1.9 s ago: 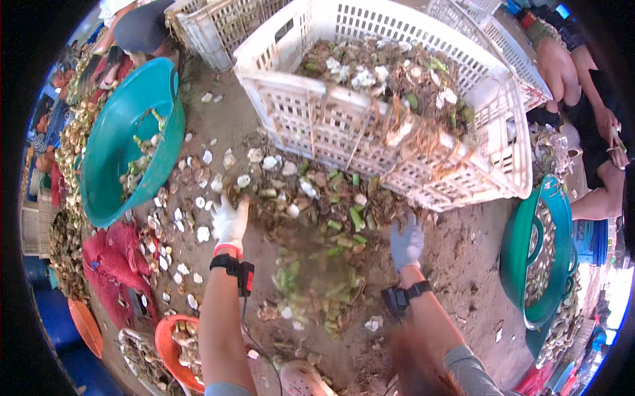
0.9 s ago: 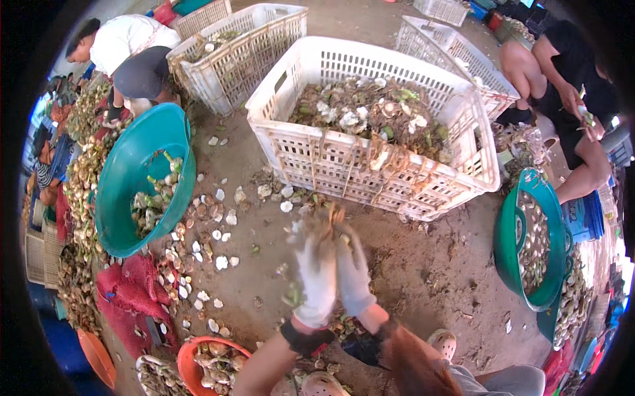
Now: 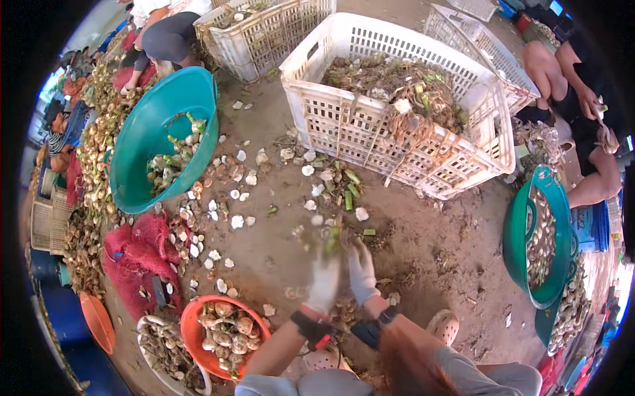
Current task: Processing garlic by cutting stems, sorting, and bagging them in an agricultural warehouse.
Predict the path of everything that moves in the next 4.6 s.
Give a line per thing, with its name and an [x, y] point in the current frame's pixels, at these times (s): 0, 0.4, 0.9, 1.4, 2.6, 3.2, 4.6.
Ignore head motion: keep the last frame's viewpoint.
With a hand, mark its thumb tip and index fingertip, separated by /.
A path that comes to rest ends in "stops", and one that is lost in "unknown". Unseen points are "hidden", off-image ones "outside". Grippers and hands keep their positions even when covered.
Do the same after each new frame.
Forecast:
left hand: [338, 258]/[331, 241] [386, 136]/[352, 90] [308, 345]/[291, 336] [277, 296]/[260, 288] [231, 219]/[211, 218] [254, 233]/[235, 231] [294, 211]/[283, 200]
right hand: [351, 249]/[354, 236] [476, 117]/[480, 94] [342, 329]/[347, 327] [377, 305]/[377, 301] [480, 149]/[478, 135] [485, 152]/[486, 141] [399, 216]/[411, 202]

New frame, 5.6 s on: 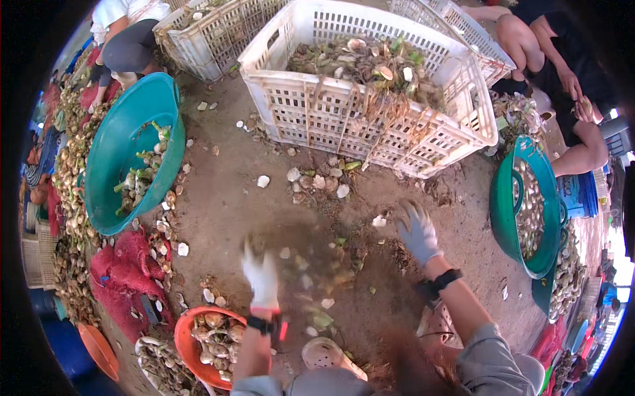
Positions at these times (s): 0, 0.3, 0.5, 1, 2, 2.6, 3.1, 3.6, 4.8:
left hand: [270, 248]/[250, 231] [323, 261]/[314, 250] [339, 256]/[335, 244] [308, 272]/[310, 255] [311, 208]/[301, 191] [396, 72]/[356, 34] [349, 111]/[358, 82] [348, 64]/[353, 44] [266, 229]/[247, 215]
right hand: [398, 220]/[405, 202] [339, 254]/[346, 238] [337, 243]/[334, 237] [373, 250]/[369, 241] [339, 213]/[355, 197] [407, 63]/[412, 28] [443, 210]/[454, 200] [387, 209]/[394, 191] [366, 208]/[376, 195]

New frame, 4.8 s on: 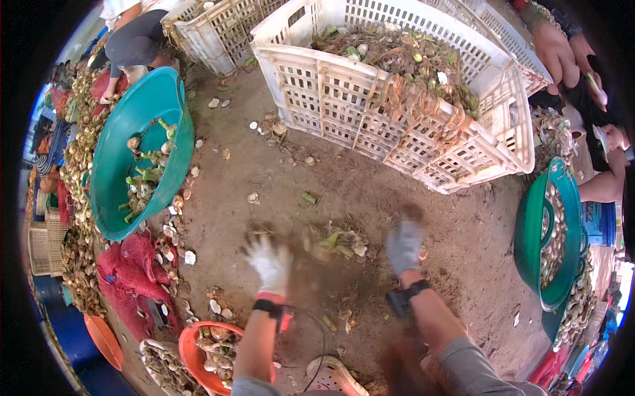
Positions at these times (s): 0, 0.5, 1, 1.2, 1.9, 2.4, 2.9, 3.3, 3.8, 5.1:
left hand: [279, 242]/[259, 227] [395, 214]/[375, 182] [304, 324]/[304, 315] [295, 325]/[283, 308] [336, 288]/[325, 262] [359, 253]/[360, 225] [325, 301]/[317, 291] [332, 284]/[319, 267] [351, 184]/[330, 132] [426, 137]/[400, 97]
right hand: [388, 226]/[400, 212] [409, 220]/[397, 193] [346, 342]/[338, 329] [336, 320]/[333, 313] [342, 290]/[341, 271] [467, 165]/[477, 146] [353, 298]/[348, 287] [350, 279]/[343, 260] [474, 121]/[478, 89] [471, 106]/[463, 73]

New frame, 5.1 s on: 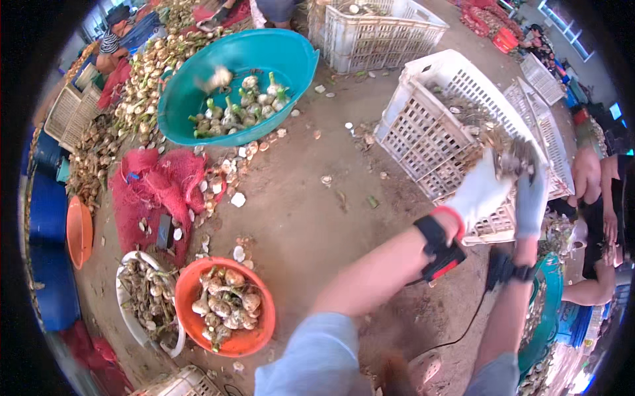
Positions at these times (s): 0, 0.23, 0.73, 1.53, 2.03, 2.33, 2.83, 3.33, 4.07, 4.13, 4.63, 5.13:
orange plastic basin: [225, 306] [225, 306] [225, 306] [225, 306] [225, 306] [225, 306] [225, 306] [225, 306] [225, 306] [225, 306] [225, 306] [238, 290]
batch of trimmed garlic bulbs: [227, 303] [227, 303] [227, 303] [227, 303] [227, 303] [227, 303] [227, 303] [227, 303] [227, 303] [227, 303] [227, 303] [238, 288]
left hand: [487, 189]/[480, 161] [397, 203]/[398, 183] [365, 152]/[359, 137] [388, 200]/[388, 186] [473, 149]/[458, 111] [470, 178]/[469, 161] [482, 168]/[488, 162] [527, 100]/[509, 111] [542, 196]/[534, 187] [541, 192]/[528, 178] [409, 273]/[400, 224] [251, 342]/[249, 334]
right hand: [514, 183]/[517, 163] [508, 180]/[509, 168] [492, 198]/[499, 188] [486, 188]/[492, 169] [512, 170]/[509, 161] [519, 173]/[514, 166] [502, 179]/[497, 178] [501, 178]/[506, 165] [513, 198]/[512, 185] [521, 191]/[523, 175] [455, 220]/[449, 210] [385, 255]/[381, 249]

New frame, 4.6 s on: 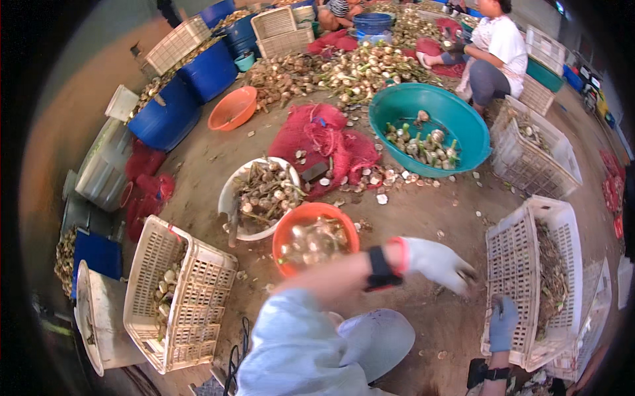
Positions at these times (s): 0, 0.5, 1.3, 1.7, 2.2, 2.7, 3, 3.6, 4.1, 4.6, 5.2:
orange plastic basin: [316, 241] [320, 251] [228, 182] [152, 275] [183, 179] [374, 192] stops
batch of trimmed garlic bulbs: [316, 243] [321, 250] [229, 179] [169, 282] stops
left hand: [462, 290]/[472, 271] [295, 285]/[296, 281] [210, 233]/[218, 225] [148, 296]/[132, 277] [165, 222]/[156, 201] [323, 237]/[317, 227] [313, 250]/[301, 240] [336, 249]/[334, 229] [347, 250]/[347, 239] [489, 269]/[500, 257] [306, 273]/[304, 254]
right hand: [495, 309]/[497, 300] [438, 303]/[439, 297] [437, 299]/[439, 294] [428, 295]/[430, 290] [431, 299]/[435, 295] [427, 324]/[429, 320] [394, 328]/[398, 324] [376, 289]/[381, 277] [351, 258]/[353, 247] [488, 282]/[488, 268] [384, 302]/[392, 286]

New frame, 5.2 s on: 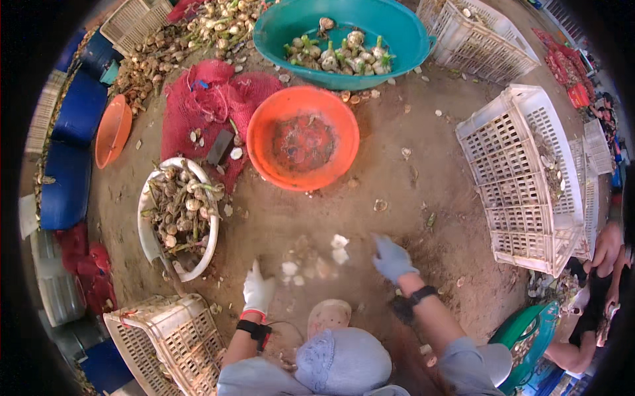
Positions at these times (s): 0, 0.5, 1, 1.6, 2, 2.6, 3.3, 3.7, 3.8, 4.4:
orange plastic basin: [303, 139] [303, 139] [303, 139] [303, 139] [303, 139] [303, 139] [288, 154] [283, 161] stops
left hand: [274, 271]/[259, 251] [321, 259]/[311, 239] [535, 216]/[534, 175] [291, 288]/[280, 269] [333, 271]/[326, 259] [531, 200]/[536, 164] [270, 198]/[273, 193] [313, 283]/[300, 246] [312, 281]/[301, 244] [385, 267]/[382, 258]
right hand: [376, 259]/[375, 236] [336, 267]/[336, 240] [530, 211]/[536, 198] [370, 247]/[368, 229] [331, 274]/[330, 255] [576, 179]/[589, 165] [521, 208]/[533, 191] [411, 239]/[411, 225] [419, 244]/[419, 231] [501, 271]/[498, 249]

